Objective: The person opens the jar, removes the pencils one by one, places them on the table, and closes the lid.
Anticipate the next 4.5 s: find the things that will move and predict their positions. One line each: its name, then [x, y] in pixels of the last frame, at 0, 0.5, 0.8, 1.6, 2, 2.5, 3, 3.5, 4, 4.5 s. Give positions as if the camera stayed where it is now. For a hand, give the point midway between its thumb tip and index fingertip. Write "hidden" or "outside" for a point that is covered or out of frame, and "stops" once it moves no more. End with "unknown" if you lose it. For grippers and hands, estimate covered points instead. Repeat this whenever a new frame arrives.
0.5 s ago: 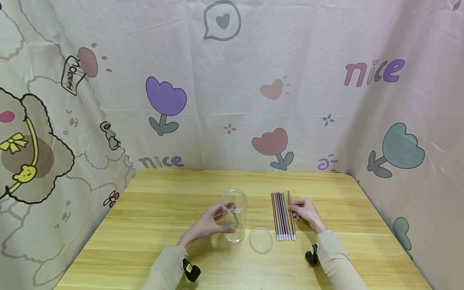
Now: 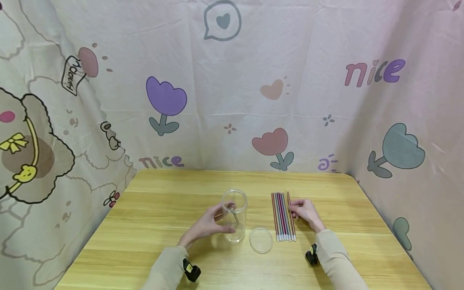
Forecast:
right hand: [284, 209] [283, 210] [283, 209] [277, 196] [271, 193] [262, 190] [252, 191] [240, 192] [230, 195] [223, 202]

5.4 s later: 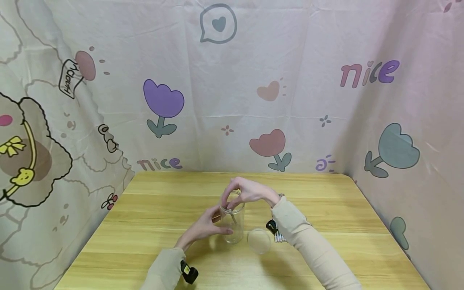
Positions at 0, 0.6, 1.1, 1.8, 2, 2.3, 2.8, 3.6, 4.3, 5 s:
dark blue pencil: [233, 217] [234, 217] [234, 218] [231, 218] [230, 218] [229, 216] [231, 210] [235, 202] [242, 197] [259, 177]
right hand: [218, 211] [222, 211] [223, 213] [222, 213] [221, 212] [221, 209] [224, 202] [232, 185] [235, 179] [260, 160]

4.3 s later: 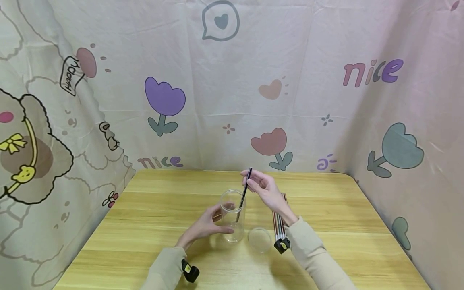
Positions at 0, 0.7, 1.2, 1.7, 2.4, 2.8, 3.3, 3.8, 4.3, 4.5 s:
dark blue pencil: [244, 197] [260, 176] [270, 169] [280, 177] [289, 196] [292, 202] [295, 205] [295, 208] stops
right hand: [237, 178] [262, 159] [268, 147] [274, 159] [282, 177] [285, 184] [288, 187] [288, 190] [288, 192] [287, 195]

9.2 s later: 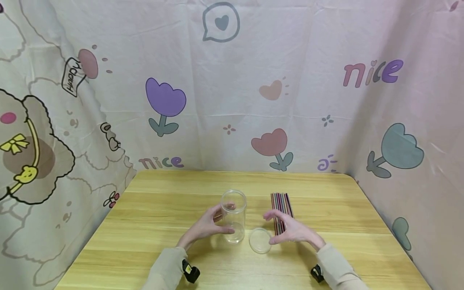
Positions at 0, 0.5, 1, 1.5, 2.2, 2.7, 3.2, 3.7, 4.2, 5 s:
clear round plastic lid: [260, 241] [260, 241] [261, 241] [261, 241] [259, 239] [261, 217] [258, 202] [246, 198] [235, 200] [234, 201]
right hand: [261, 231] [257, 240] [255, 245] [254, 246] [253, 240] [252, 220] [252, 204] [239, 201] [229, 201] [226, 202]

